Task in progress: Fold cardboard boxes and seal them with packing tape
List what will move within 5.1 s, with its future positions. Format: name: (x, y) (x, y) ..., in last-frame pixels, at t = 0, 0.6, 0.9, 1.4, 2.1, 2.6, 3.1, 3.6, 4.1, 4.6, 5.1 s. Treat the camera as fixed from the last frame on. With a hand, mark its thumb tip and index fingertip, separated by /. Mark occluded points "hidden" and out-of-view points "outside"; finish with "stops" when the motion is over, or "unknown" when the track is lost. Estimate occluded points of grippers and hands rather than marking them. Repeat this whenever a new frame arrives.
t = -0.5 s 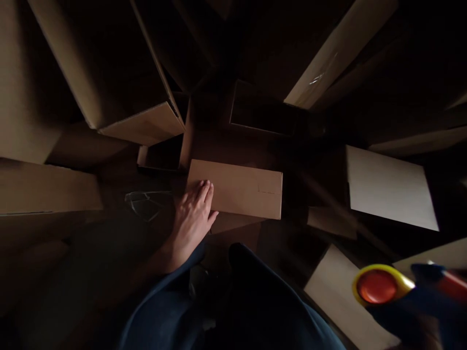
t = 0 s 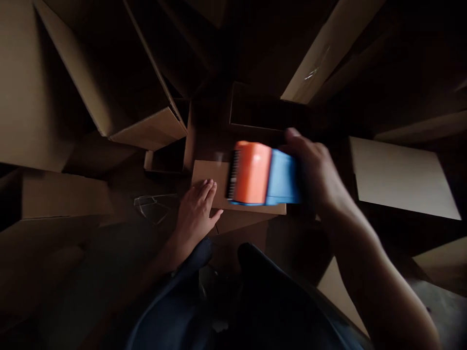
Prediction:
blue and orange tape dispenser: hidden (228, 181) (226, 180) (223, 181) (224, 182) (225, 183) (220, 182) (236, 174) (250, 179) (252, 180) (246, 180)
left hand: (219, 206)/(217, 190) (217, 213)/(214, 198) (182, 184)/(190, 189) (175, 168)/(194, 177) (193, 172)/(201, 177) (194, 176)/(198, 178) (182, 174)/(183, 176) (172, 171)/(164, 184) (146, 174)/(134, 188) (143, 175)/(137, 190) (159, 179)/(148, 188)

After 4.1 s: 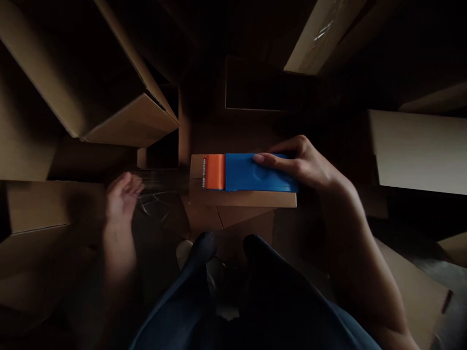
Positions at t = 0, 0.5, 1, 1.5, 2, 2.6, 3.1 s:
left hand: (135, 176)/(125, 192) (133, 177)/(130, 193) (154, 179)/(144, 190) (159, 178)/(146, 189) (162, 177)/(150, 189) (169, 177)/(158, 189) (183, 179)/(176, 186)
right hand: (254, 159)/(262, 167) (254, 158)/(261, 167) (242, 160)/(251, 169) (242, 158)/(250, 165) (242, 158)/(253, 169) stops

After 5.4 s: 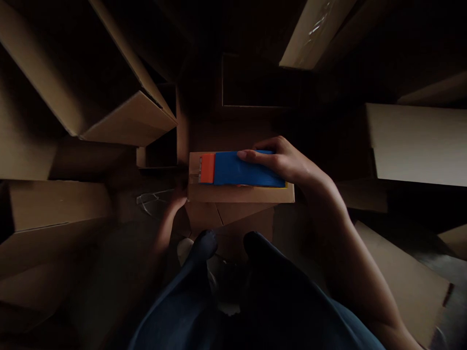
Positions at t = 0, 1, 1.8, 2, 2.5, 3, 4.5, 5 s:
small brown cardboard box: (241, 179) (241, 175) (240, 174) (239, 174) (236, 174) hidden (260, 176) (250, 179)
left hand: (197, 184)/(192, 183) (200, 195)/(192, 168) (200, 177)/(196, 165) stops
right hand: (237, 153)/(246, 163) (237, 153)/(251, 166) (240, 153)/(261, 169) (240, 153)/(262, 169) (240, 153)/(258, 168) stops

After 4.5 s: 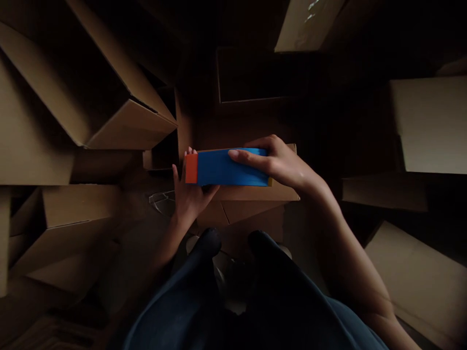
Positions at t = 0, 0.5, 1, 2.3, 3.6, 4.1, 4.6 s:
blue and orange tape dispenser: (228, 167) (225, 169) (224, 168) (237, 167) (290, 167) (280, 162) (277, 163)
left hand: (224, 183)/(202, 152) (223, 183)/(197, 149) (222, 182)/(202, 151) (235, 192)/(202, 147) (233, 192)/(200, 148) (223, 183)/(202, 148) (227, 139)/(231, 136)
right hand: (228, 154)/(254, 168) (226, 153)/(251, 168) (223, 154)/(249, 167) (238, 156)/(256, 169) (289, 154)/(307, 161) (272, 148)/(288, 155) (266, 149)/(284, 154)

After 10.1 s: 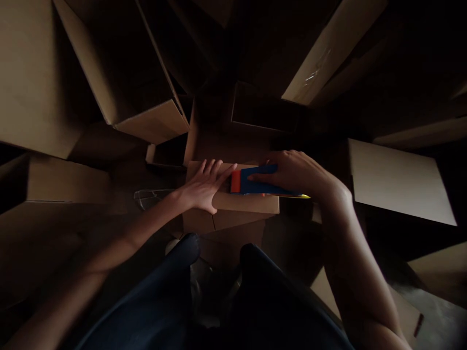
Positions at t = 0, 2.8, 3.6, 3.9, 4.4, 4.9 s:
small brown cardboard box: (232, 188) (216, 191) stops
blue and orange tape dispenser: (268, 181) (291, 194) stops
left hand: (216, 210)/(235, 166) (217, 163)/(225, 156) (235, 162)/(242, 151) (236, 164)/(239, 153) (246, 167)/(256, 155) (247, 167)/(257, 155)
right hand: (253, 172)/(261, 167) (276, 184)/(282, 181) unknown

